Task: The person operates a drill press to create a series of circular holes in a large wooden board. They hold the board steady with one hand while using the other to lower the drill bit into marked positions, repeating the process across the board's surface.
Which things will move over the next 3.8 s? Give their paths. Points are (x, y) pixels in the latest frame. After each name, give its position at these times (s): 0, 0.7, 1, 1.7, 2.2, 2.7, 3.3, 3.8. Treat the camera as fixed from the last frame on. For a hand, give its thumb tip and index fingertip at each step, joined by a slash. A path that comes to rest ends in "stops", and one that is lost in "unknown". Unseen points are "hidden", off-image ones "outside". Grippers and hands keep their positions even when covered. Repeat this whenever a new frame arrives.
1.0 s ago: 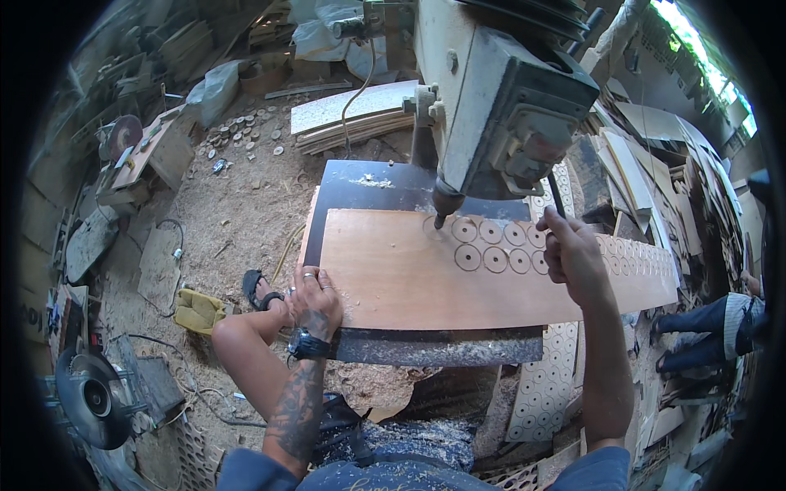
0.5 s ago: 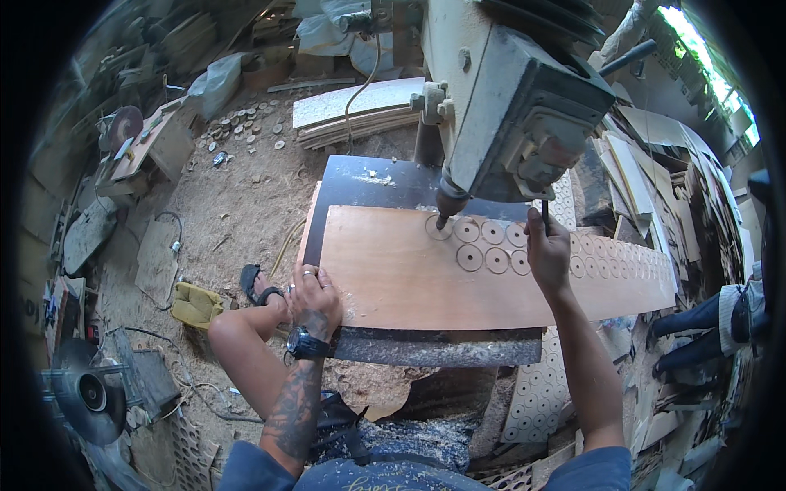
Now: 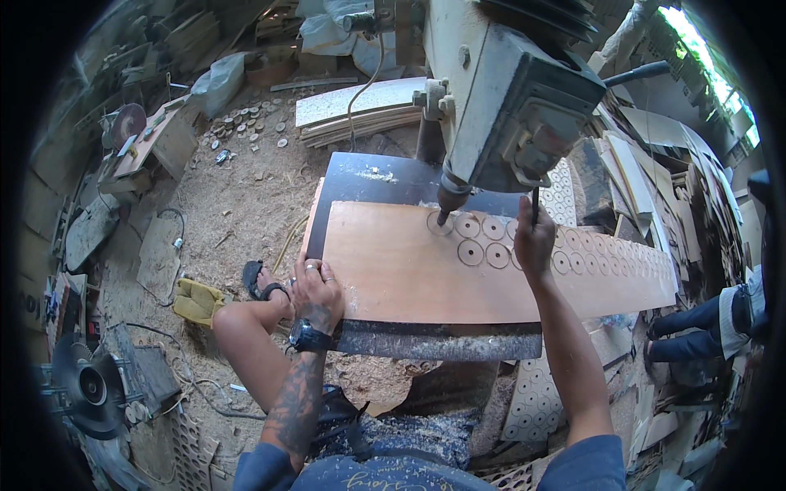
long wooden board with circular cuts: (481, 265) (493, 266) (504, 266) stops
black drill press feed handle: (536, 206) (613, 62) (615, 64) (613, 113) (577, 185) (557, 198) (543, 208) (539, 204)
left hand: (324, 265)/(319, 265) (340, 270)/(336, 268) (354, 270)/(350, 268) (357, 272)/(353, 269) stops
right hand: (524, 197)/(520, 222) (607, 13)/(619, 28) (595, 5)/(615, 33) (598, 60)/(627, 96) (575, 197)/(578, 226) (543, 202)/(545, 233) (530, 197)/(532, 222) (526, 195)/(526, 218)

